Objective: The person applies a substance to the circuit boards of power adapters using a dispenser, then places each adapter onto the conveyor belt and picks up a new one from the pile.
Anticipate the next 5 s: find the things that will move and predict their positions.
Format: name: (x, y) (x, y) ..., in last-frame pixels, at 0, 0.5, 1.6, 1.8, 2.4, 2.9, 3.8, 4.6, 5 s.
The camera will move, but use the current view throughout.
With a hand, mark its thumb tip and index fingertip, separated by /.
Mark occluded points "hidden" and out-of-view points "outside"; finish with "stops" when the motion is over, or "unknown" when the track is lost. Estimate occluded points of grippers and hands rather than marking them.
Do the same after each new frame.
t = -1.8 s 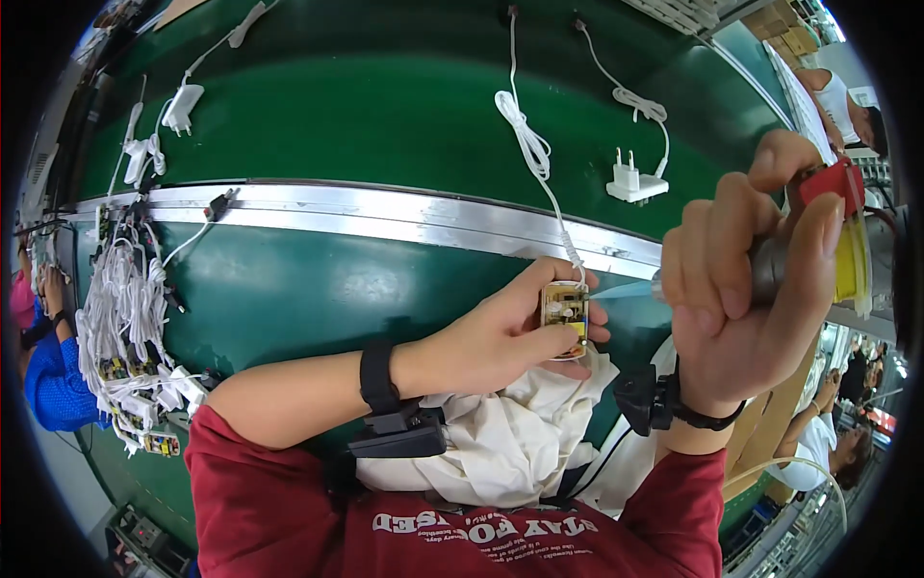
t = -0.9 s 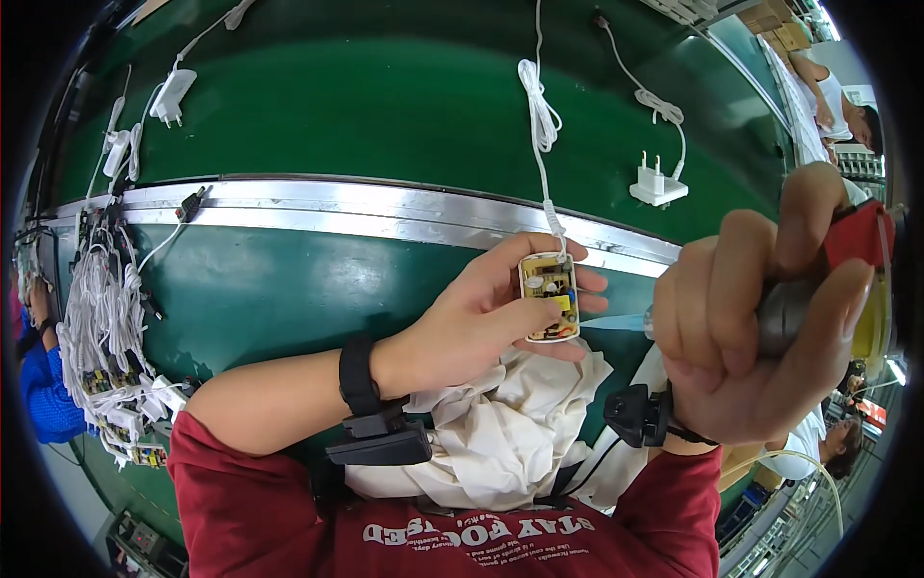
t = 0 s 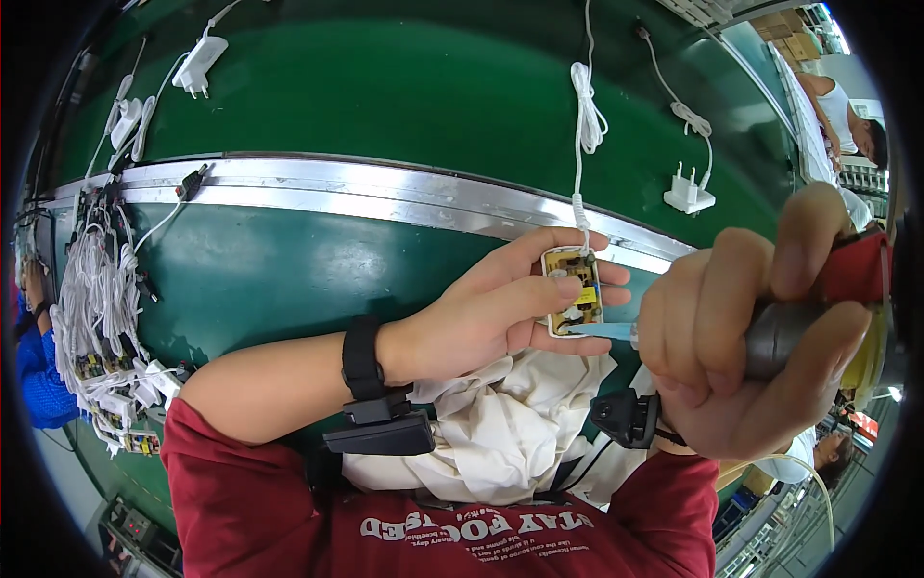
glue dispenser with blue nozzle: (801, 337) (825, 343) (841, 283) (848, 281) (838, 286) (834, 322) (804, 337) (819, 332) (849, 319)
white power adapter with cable: (573, 292) (627, 192) (632, 139) stops
white power adapter with cable: (199, 64) (199, 64) (512, 189) (571, 316) (572, 328) (556, 288) (563, 290) (584, 296) (597, 301)
left hand: (571, 274)/(604, 245) (621, 218)/(627, 146) (552, 190)/(523, 163) (580, 308)/(587, 269) (577, 351)/(609, 282) (560, 297)/(585, 243) (557, 275)/(595, 240) unknown
right hand: (877, 288)/(786, 229) (880, 311)/(806, 203) (871, 212)/(791, 153) (874, 198)/(793, 133) (876, 205)/(796, 196) (891, 287)/(804, 239) (894, 300)/(792, 262) (884, 311)/(796, 239) (898, 287)/(826, 184)

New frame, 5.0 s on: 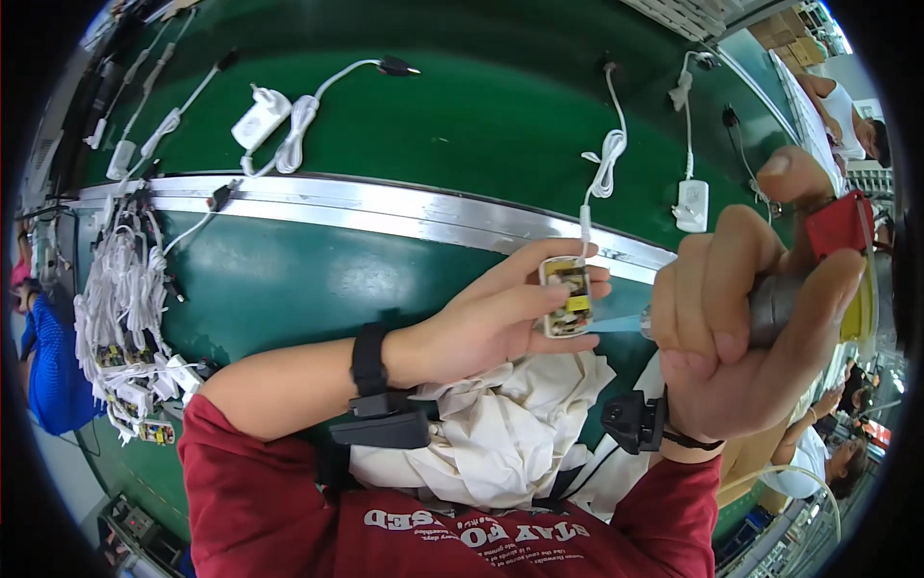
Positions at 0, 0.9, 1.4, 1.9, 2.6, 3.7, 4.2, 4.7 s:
glue dispenser with blue nozzle: (801, 305) (799, 294) (811, 289) (829, 274) (804, 267) (757, 311) (782, 297) (781, 312)
white power adapter with cable: (566, 296) (616, 157) (616, 157) (616, 157) (616, 157) (616, 157) (616, 157) hidden
white power adapter with cable: (261, 118) (282, 78) (423, 141) (553, 320) (558, 328) (546, 292) (538, 260) (618, 133)
left hand: (567, 279)/(595, 246) (303, 86)/(280, 67) (437, 102)/(426, 105) (564, 328)/(580, 277) (569, 343)/(594, 291) (538, 269)/(581, 254) (563, 247)/(588, 211) (423, 75)/(427, 50)
right hand: (855, 271)/(768, 190) (819, 209)/(719, 160) (830, 200)/(732, 153) (858, 190)/(762, 130) (848, 190)/(755, 158) (847, 255)/(712, 188) (859, 258)/(748, 152) (812, 235)/(715, 181)

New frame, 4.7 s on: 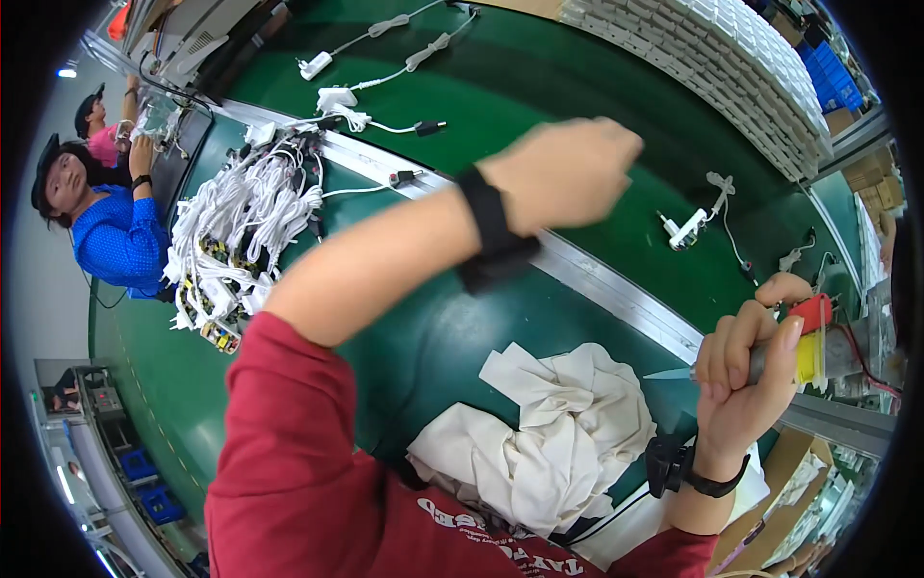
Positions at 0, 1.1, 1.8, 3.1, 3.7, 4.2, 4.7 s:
glue dispenser with blue nozzle: (787, 358) (778, 348) (789, 349) (765, 324) (748, 316) (755, 307) (763, 344)
white power adapter with cable: (261, 134) (361, 7) (628, 363) (635, 319) (649, 269) (658, 231) (688, 294)
white cloth rag: (541, 438) (541, 438) (541, 438) (541, 438) (541, 438) (541, 438) (551, 420)
left hand: (610, 171)/(616, 154) outside (634, 366)/(652, 343) (628, 325)/(651, 309) unknown
right hand: (804, 312)/(764, 288) (784, 301)/(748, 284) (793, 291)/(765, 286) (760, 285)/(724, 271) (746, 278)/(705, 262) (770, 261)/(723, 239) (775, 278)/(723, 261)

